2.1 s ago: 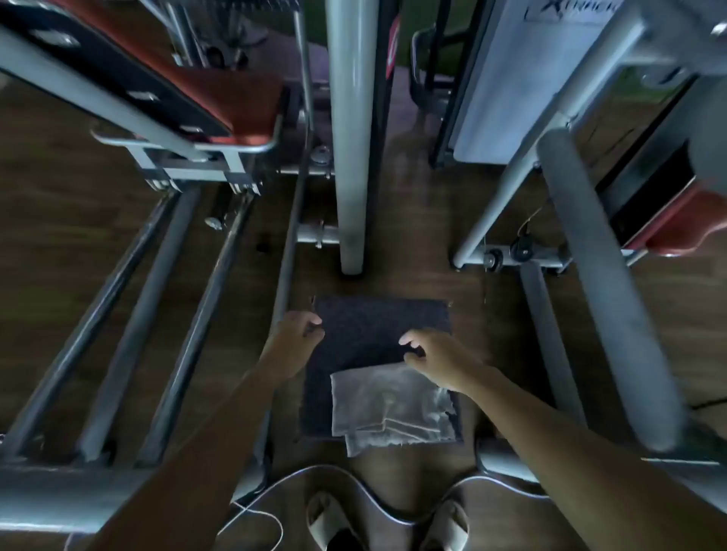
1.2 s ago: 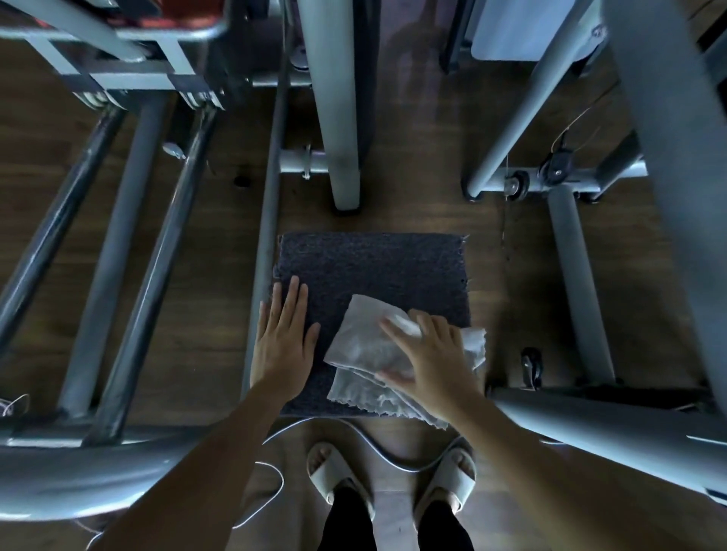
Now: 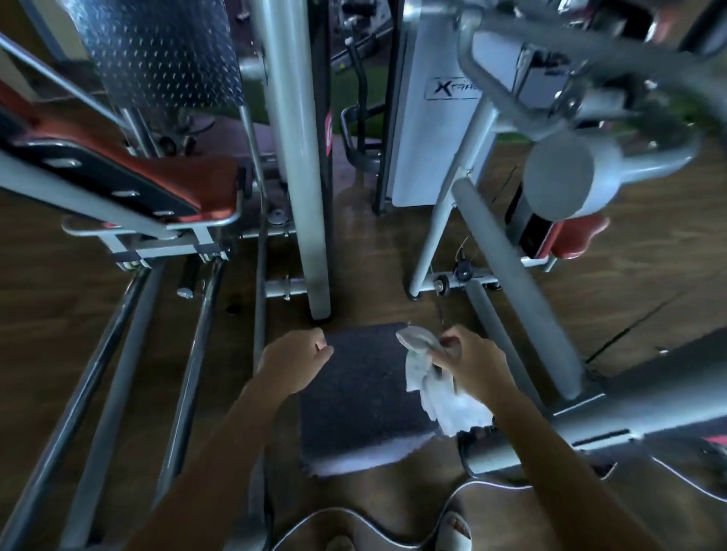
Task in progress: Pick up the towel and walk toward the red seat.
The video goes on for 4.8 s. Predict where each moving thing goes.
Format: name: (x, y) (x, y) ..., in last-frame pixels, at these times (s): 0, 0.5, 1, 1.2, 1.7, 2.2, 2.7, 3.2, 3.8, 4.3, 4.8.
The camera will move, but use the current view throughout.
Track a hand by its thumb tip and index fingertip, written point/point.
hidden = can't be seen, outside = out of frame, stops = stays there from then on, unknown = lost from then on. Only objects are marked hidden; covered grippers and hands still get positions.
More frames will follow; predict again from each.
light grey towel: (437, 386) (653, 516) outside outside outside outside outside outside outside outside outside
left hand: (334, 344)/(327, 349) (540, 386)/(525, 397) outside outside outside outside outside outside outside outside outside
right hand: (431, 353)/(445, 345) (648, 457)/(643, 453) outside outside outside outside outside outside outside outside outside

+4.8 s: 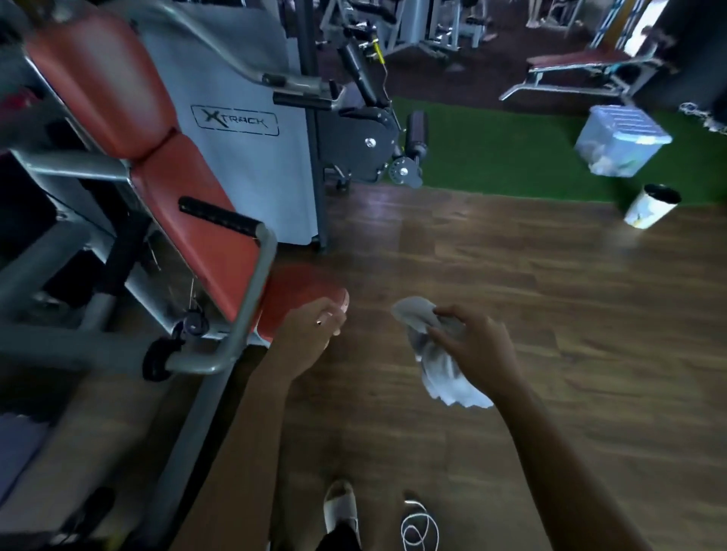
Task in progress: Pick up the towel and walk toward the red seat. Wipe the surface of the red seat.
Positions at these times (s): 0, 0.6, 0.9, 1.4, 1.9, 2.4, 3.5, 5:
light grey towel: (437, 358) (398, 251) (403, 225) (372, 246) (338, 272) (318, 287) (307, 287) (329, 293)
left hand: (343, 311)/(342, 323) (329, 249)/(333, 254) (342, 250)/(348, 249) (322, 275)/(321, 277) (312, 309)/(300, 315) (307, 314)/(291, 322) (306, 315)/(290, 323) (306, 319)/(285, 327)
right hand: (428, 322)/(428, 305) (388, 228)/(384, 220) (392, 211)/(384, 209) (359, 234)/(354, 236) (325, 261)/(322, 262) (324, 286)/(314, 286) (309, 289)/(301, 288) (326, 296)/(316, 292)

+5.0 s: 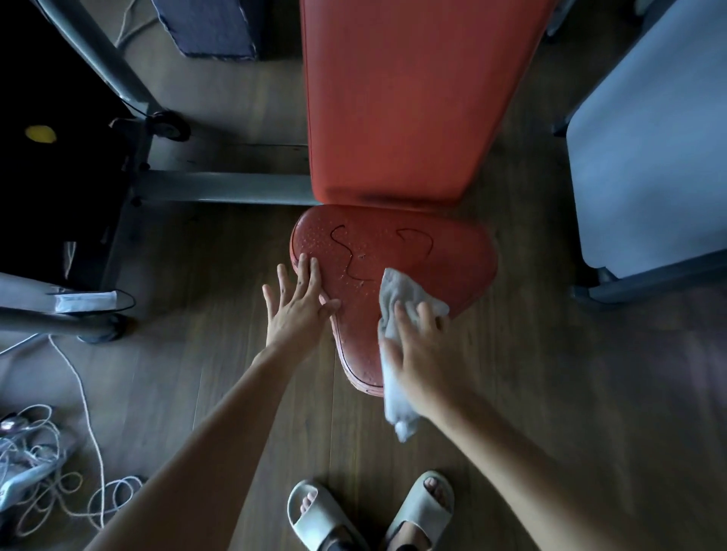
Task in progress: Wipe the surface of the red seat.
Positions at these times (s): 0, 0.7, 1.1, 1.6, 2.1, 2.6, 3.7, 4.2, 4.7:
light grey towel: (401, 341) (384, 352) (387, 343) (397, 334) (430, 305) (420, 295) (426, 407) (416, 399) (415, 399)
left hand: (335, 295)/(311, 257) (331, 297)/(309, 259) (341, 305)/(315, 268) (344, 318)/(326, 283) (343, 302)/(320, 274) (342, 302)/(319, 272) (391, 339)/(391, 314) (377, 334)/(382, 309) (380, 340)/(383, 310)
right hand: (386, 336)/(404, 306) (383, 323)/(392, 301) (389, 310)/(405, 287) (398, 290)/(413, 269) (412, 272)/(408, 251) (404, 257)/(399, 236) (441, 379)/(438, 362) (435, 377)/(431, 351) (431, 386)/(432, 355)

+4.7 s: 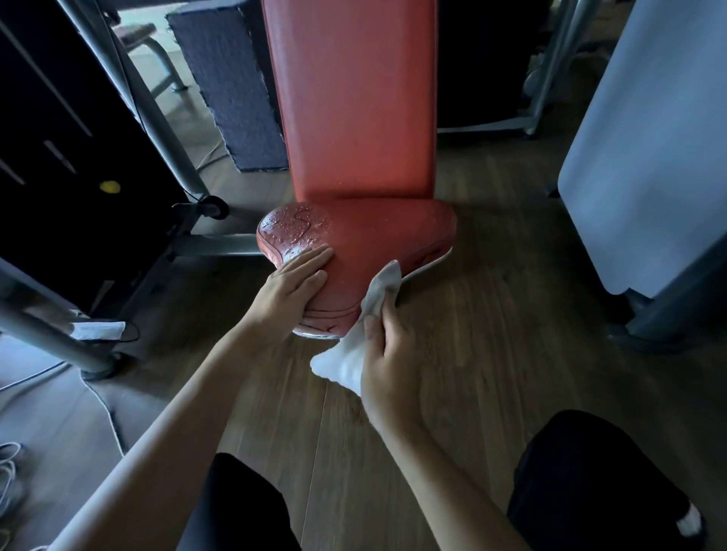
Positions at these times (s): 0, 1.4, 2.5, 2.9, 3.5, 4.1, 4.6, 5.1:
light grey towel: (358, 337) (398, 307) (415, 270) (403, 297) (411, 313) (456, 297) (443, 258) (440, 274)
left hand: (322, 273)/(332, 253) (369, 248)/(377, 226) (366, 247)/(375, 227) (368, 244)/(376, 223) (374, 244)/(382, 222) (403, 233)/(400, 212) (396, 229)/(394, 208) (397, 229)/(395, 207)
right hand: (371, 310)/(378, 287) (424, 264)/(437, 247) (430, 260)/(443, 245) (429, 258)/(439, 245) (442, 264)/(427, 264) (474, 248)/(459, 246) (465, 225)/(454, 217) (459, 216)/(450, 212)

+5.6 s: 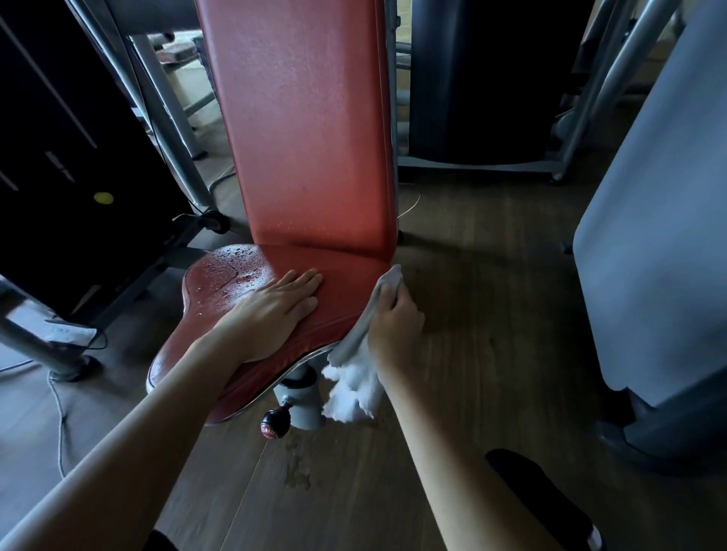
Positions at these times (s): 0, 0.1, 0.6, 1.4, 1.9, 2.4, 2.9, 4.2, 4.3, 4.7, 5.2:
light grey towel: (359, 352) (363, 343) (358, 330) (385, 339) (374, 321) (371, 316) (368, 312) (360, 285) (358, 282) (357, 283) (330, 272)
left hand: (313, 296)/(323, 268) (313, 296)/(323, 268) (313, 296)/(323, 269) (301, 298)/(302, 281) (257, 300)/(194, 286) (254, 294)/(190, 276) (261, 308)/(189, 296) (244, 294)/(179, 294) (245, 295)/(180, 293) (245, 298)/(181, 296) (245, 301)/(182, 298)
right hand: (391, 285)/(384, 282) (392, 289)/(389, 282) (380, 295)/(391, 281) (357, 274)/(355, 277) (322, 277)/(319, 275) (335, 271)/(332, 252) (352, 276)/(351, 260) (325, 251)/(331, 261) (324, 251)/(330, 258) (328, 250)/(332, 257) (288, 242)/(296, 251)

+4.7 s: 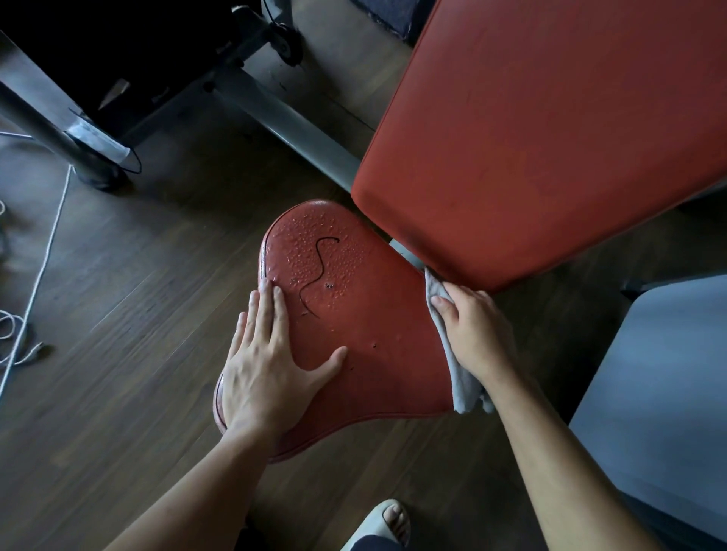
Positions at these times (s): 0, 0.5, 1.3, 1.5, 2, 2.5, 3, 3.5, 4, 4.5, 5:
light grey towel: (452, 350) (429, 317) (421, 309) (417, 305) (389, 269) (386, 269) (383, 278) (359, 312) (313, 302) (334, 329) (340, 306)
left hand: (345, 343)/(272, 286) (344, 345)/(273, 287) (343, 344)/(272, 285) (339, 341)/(272, 285) (332, 339)/(274, 286) (333, 338)/(274, 285) (331, 348)/(275, 274) (306, 313)/(286, 220) (297, 238)/(308, 201) (323, 312)/(355, 274) (333, 306)/(343, 267)
right hand: (440, 295)/(436, 290) (400, 253)/(400, 256) (391, 245)/(395, 256) (391, 246)/(394, 248) (367, 222)/(372, 234) (363, 221)/(361, 224) (376, 259)/(374, 253) (361, 321)/(381, 291) (300, 306)/(312, 283) (363, 365)/(411, 346) (367, 346)/(399, 326)

